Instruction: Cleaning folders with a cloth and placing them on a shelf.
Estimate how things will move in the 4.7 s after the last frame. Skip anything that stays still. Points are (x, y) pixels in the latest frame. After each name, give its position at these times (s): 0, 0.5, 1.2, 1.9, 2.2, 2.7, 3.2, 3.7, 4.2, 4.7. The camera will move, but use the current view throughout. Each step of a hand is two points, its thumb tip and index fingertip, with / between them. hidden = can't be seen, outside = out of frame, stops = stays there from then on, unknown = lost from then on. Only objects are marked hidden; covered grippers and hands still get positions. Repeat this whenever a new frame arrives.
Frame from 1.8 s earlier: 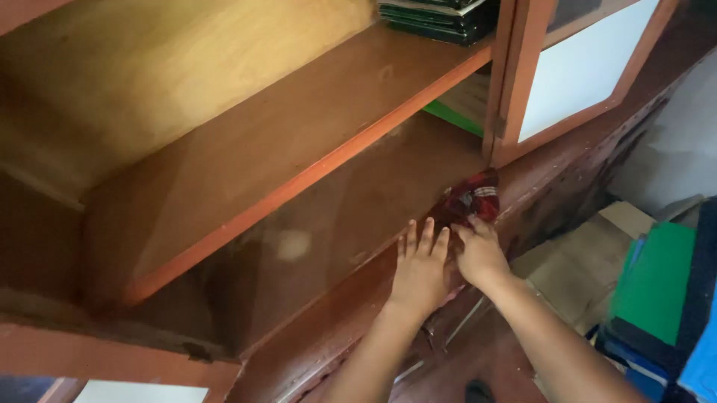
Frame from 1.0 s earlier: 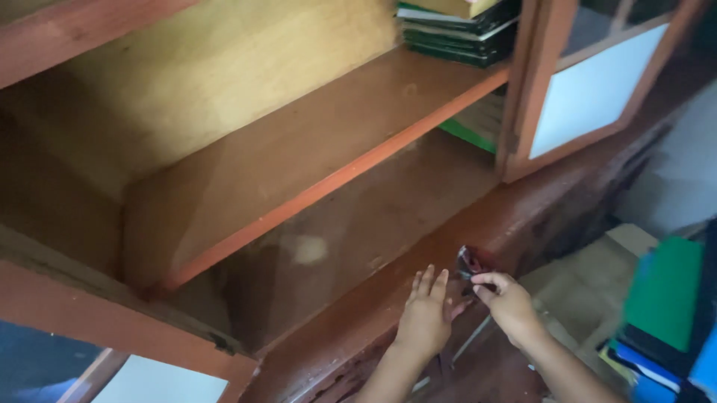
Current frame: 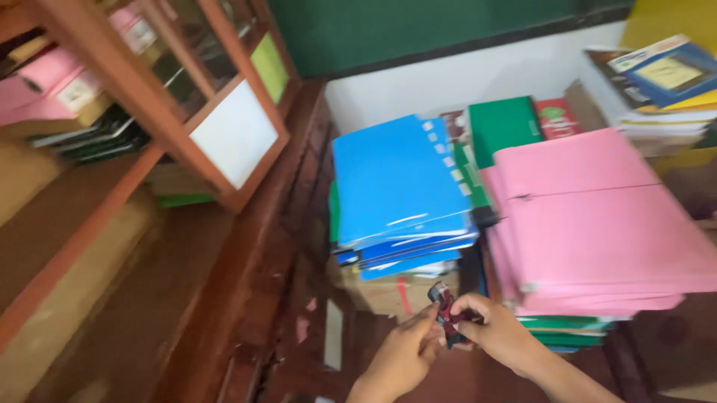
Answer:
dark red plaid cloth: (448, 313) (664, 243) outside (622, 220) (590, 237) (597, 181) (525, 180) (544, 161) (607, 194) (555, 236)
left hand: (435, 347)/(437, 308) (589, 302)/(586, 277) (602, 288)/(599, 269) (585, 285)/(584, 265) (566, 276)/(555, 252) (626, 262)/(569, 237) (630, 254)/(570, 239) (622, 257)/(570, 237) (610, 265)/(570, 240) (533, 273)/(506, 263)
right hand: (461, 330)/(452, 320) (696, 270)/(688, 255) outside (631, 238)/(613, 230) (600, 260)/(586, 258) (613, 195)/(597, 188) (535, 190)/(523, 183) (545, 177)/(532, 162) (632, 191)/(601, 193) (562, 251)/(545, 224)

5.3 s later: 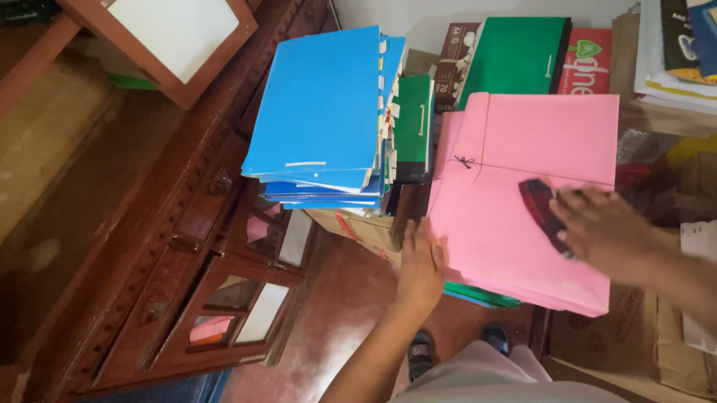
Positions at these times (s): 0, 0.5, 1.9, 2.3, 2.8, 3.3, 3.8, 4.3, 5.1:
dark red plaid cloth: (551, 215) (473, 162) (570, 127) (585, 186) (522, 254) (528, 263) (493, 213) (586, 203) (617, 196)
pink folder tied with black string: (527, 193) (527, 193) (527, 193) (527, 193) (527, 193) (527, 193) (527, 193) (527, 193) (542, 195)
left hand: (441, 244)/(424, 220) (483, 267)/(442, 221) (490, 266)/(444, 219) (488, 267)/(442, 220) (462, 263)/(448, 221) (449, 261)/(444, 232) (452, 264)/(436, 233) (439, 266)/(439, 232) (473, 222)/(454, 232)
right hand: (564, 243)/(555, 201) (482, 187)/(464, 152) (571, 141)/(581, 118) (592, 217)/(598, 184) (515, 282)/(496, 251) (538, 294)/(521, 251) (484, 227)/(480, 194) (594, 221)/(596, 183) (621, 203)/(641, 172)

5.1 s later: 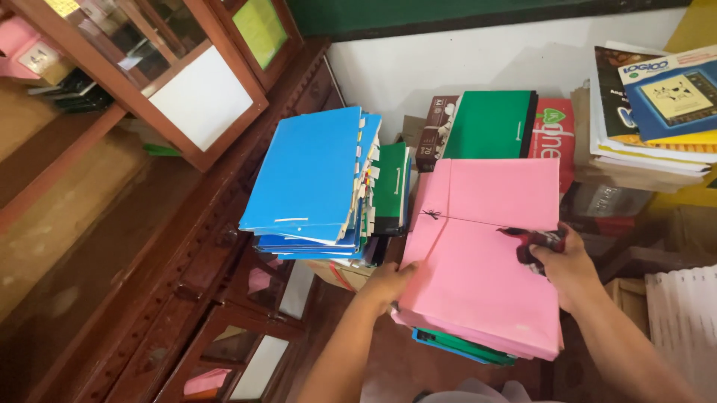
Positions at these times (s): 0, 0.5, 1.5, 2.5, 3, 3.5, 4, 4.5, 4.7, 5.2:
dark red plaid cloth: (536, 245) (543, 242) (476, 275) (462, 153) (484, 178) (472, 170) (430, 185) (398, 206) (390, 197) (367, 203)
pink folder tied with black string: (487, 246) (487, 247) (427, 229) (424, 227) (420, 221) (420, 224) (420, 229) (420, 235) (414, 241) (401, 256)
left hand: (413, 267)/(403, 277) (423, 272)/(422, 271) (377, 272)/(360, 233) (382, 265)/(372, 212) (381, 263)/(371, 210) (382, 263)/(374, 212) (378, 266)/(373, 214) (369, 263)/(364, 214) (372, 267)/(361, 225) (319, 277)/(304, 253)
right hand: (537, 251)/(554, 225) (544, 253)/(547, 235) (485, 272)/(472, 264) (463, 167)/(471, 131) (476, 180)/(484, 172) (458, 175)/(476, 155) (429, 200)/(438, 167) (401, 235)/(381, 216) (397, 224)/(362, 208) (376, 216)/(352, 208)

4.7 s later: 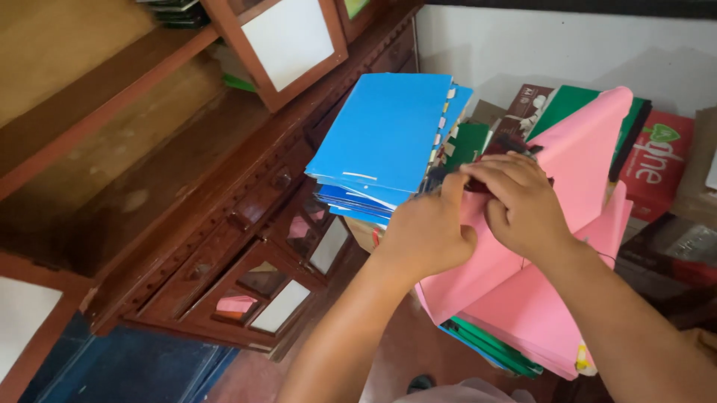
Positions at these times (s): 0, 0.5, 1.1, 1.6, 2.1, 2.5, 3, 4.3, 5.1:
dark red plaid cloth: (499, 162) (453, 172) (452, 264) (524, 215) (551, 169) (487, 157) (443, 242) (544, 239) (545, 302)
pink folder tied with black string: (521, 213) (493, 227) (493, 216) (477, 211) (471, 216) (478, 216) (476, 208) (475, 212) (484, 211)
left hand: (463, 230)/(458, 185) (396, 230)/(386, 203) (400, 226)/(388, 195) (386, 217)/(358, 192) (404, 237)/(371, 212) (403, 239)/(372, 213) (389, 238)/(369, 213) (386, 238)/(364, 214) (409, 241)/(369, 214)
right hand: (497, 194)/(463, 168) (464, 184)/(440, 170) (468, 302)/(444, 273) (560, 241)/(537, 212) (537, 187)/(539, 166) (482, 177)/(480, 151) (457, 288)/(423, 269) (550, 279)/(543, 254) (504, 299)/(505, 296)

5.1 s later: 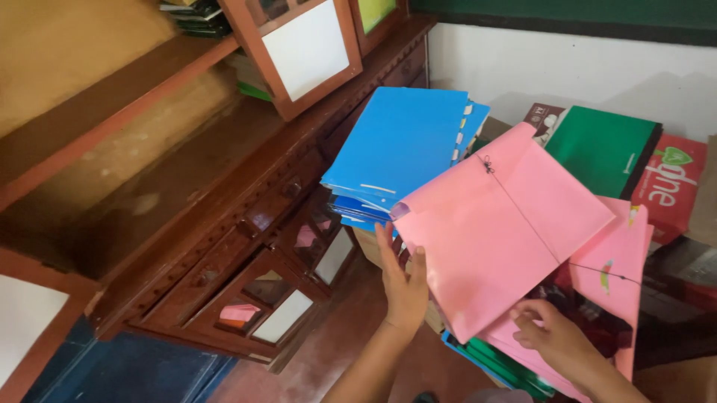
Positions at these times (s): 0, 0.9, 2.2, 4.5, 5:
pink folder tied with black string: (499, 226) (502, 225) (448, 221) outside outside
left hand: (422, 254)/(382, 226) (437, 217)/(424, 193) (462, 372)/(453, 368) outside outside
right hand: (516, 316)/(515, 313) (504, 283)/(474, 293) unknown

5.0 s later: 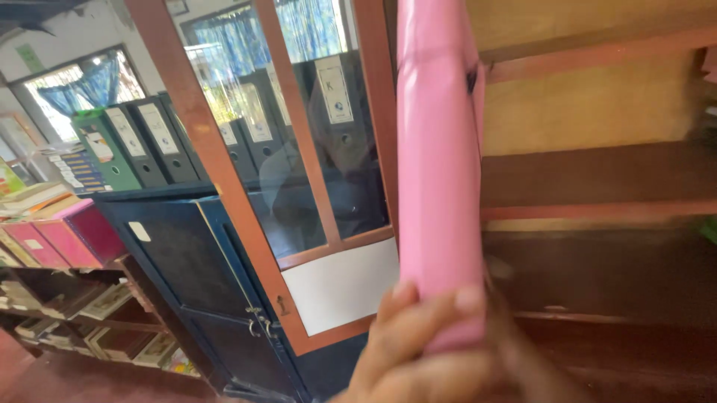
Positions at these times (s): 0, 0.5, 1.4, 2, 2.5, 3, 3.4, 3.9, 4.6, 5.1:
pink folder tied with black string: (441, 134) (462, 66) (431, 67) (534, 217) outside (661, 394) (607, 383) (602, 347) (589, 344) (595, 341)
left hand: (471, 299)/(476, 338) (505, 132)/(516, 135) (483, 180)/(482, 177) (496, 358)/(499, 374) outside (581, 369)/(583, 374) (493, 329)/(496, 322) (545, 395)/(528, 347) outside/(539, 380) outside/(510, 358)
right hand: (460, 355)/(432, 332) (462, 213)/(428, 214) (450, 216)/(428, 212) (519, 392)/(513, 361) outside outside outside outside outside outside

